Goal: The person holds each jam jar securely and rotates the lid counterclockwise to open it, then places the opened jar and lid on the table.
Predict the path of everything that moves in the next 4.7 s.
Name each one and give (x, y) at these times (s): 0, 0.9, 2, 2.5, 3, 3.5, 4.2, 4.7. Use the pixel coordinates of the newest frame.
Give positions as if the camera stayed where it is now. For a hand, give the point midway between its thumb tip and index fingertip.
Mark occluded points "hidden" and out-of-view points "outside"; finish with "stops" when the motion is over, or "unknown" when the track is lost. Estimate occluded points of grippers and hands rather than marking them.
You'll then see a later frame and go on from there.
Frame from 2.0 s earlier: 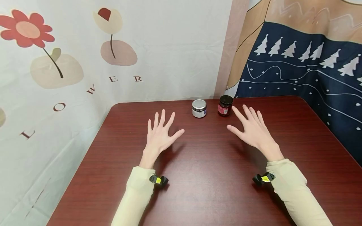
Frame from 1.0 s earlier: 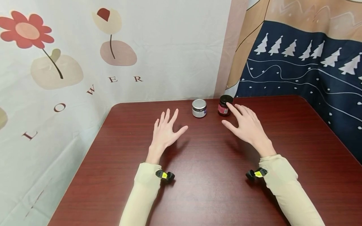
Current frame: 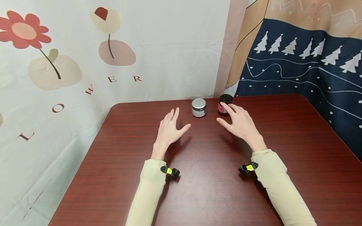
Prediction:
glass jam jar with white and purple label: (199, 110) (199, 110) (199, 110) (199, 110) (198, 111) (197, 112) (195, 117) (194, 118)
silver metal jar lid: (199, 103) (199, 103) (199, 103) (199, 103) (198, 103) (197, 105) (196, 110) (195, 112)
left hand: (179, 116) (180, 115) (184, 114) (187, 113) (188, 112) (190, 113) stops
right hand: (215, 111) (206, 111) (199, 109) (197, 107) (194, 105) (195, 105) (192, 110) (190, 112)

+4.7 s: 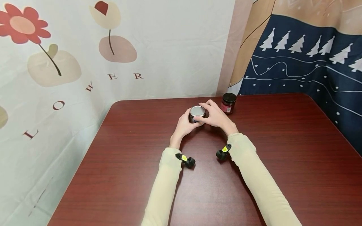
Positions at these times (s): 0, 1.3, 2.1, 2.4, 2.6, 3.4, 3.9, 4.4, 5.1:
glass jam jar with white and purple label: (197, 117) (200, 117) (203, 118) (202, 118) (203, 118) (205, 121) (206, 124) (208, 128) (209, 132)
silver metal jar lid: (197, 111) (201, 111) (203, 112) (203, 113) (204, 113) (206, 116) (208, 119) (209, 123) (211, 128)
left hand: (193, 115) (198, 115) (201, 117) (200, 117) (201, 117) (204, 122) (206, 127) (207, 132) (208, 135)
right hand: (192, 111) (195, 113) (198, 115) (197, 115) (198, 115) (200, 119) (202, 122) (203, 126) (203, 130)

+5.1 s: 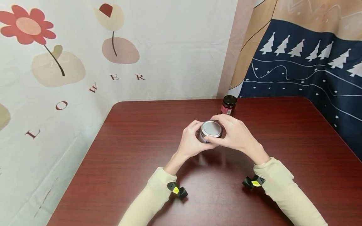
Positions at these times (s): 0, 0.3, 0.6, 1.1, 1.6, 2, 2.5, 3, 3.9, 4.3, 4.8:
glass jam jar with white and purple label: (209, 133) (210, 134) (210, 134) (210, 135) (209, 135) (210, 136) (210, 138) (209, 141) (209, 135) stops
silver metal jar lid: (212, 129) (213, 129) (213, 130) (213, 131) (212, 132) (212, 133) (212, 134) (212, 137) (212, 130) stops
left hand: (208, 136) (208, 135) (208, 136) (208, 137) (207, 138) (208, 139) (208, 142) (209, 148) (209, 139) stops
right hand: (204, 131) (204, 131) (204, 130) (203, 131) (203, 132) (203, 133) (202, 136) (201, 139) (203, 133) stops

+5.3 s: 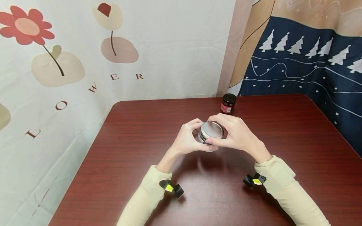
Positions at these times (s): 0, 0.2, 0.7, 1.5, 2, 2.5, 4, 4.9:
left hand: (209, 140) (209, 142) (209, 145) (208, 136) (206, 133) (206, 134) (206, 146) (207, 143)

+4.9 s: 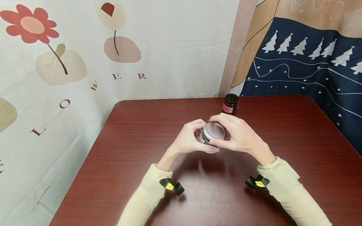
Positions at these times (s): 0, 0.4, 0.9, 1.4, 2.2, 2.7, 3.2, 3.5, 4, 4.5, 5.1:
glass jam jar with white and purple label: (211, 137) (210, 132) (209, 133) (210, 135) (211, 139) (210, 139) (209, 138) (207, 136) (204, 131) (201, 128) (198, 125)
silver metal jar lid: (214, 131) (215, 129) (215, 129) (215, 131) (216, 133) (217, 130) (220, 129) (220, 126) (220, 122) (219, 120) (221, 116)
left hand: (210, 143) (210, 137) (209, 137) (211, 140) (209, 144) (209, 144) (208, 142) (207, 139) (204, 135) (202, 132) (199, 128)
right hand: (205, 133) (206, 131) (206, 132) (207, 133) (207, 135) (209, 131) (211, 129) (213, 127) (214, 123) (214, 122) (216, 119)

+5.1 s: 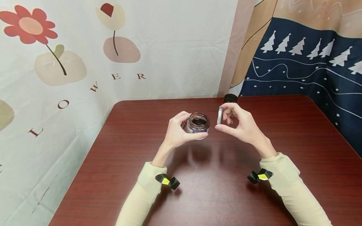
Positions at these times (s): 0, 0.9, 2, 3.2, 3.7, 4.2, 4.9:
glass jam jar with white and purple label: (197, 125) (192, 120) (188, 120) (186, 123) (185, 124) stops
silver metal jar lid: (220, 116) (218, 117) (216, 122) (212, 127) (210, 129) (209, 130) (207, 130)
left hand: (197, 128) (192, 121) (187, 121) (184, 123) (183, 125) stops
right hand: (214, 119) (212, 118) (212, 122) (207, 128) (206, 129) (206, 131) (204, 131)

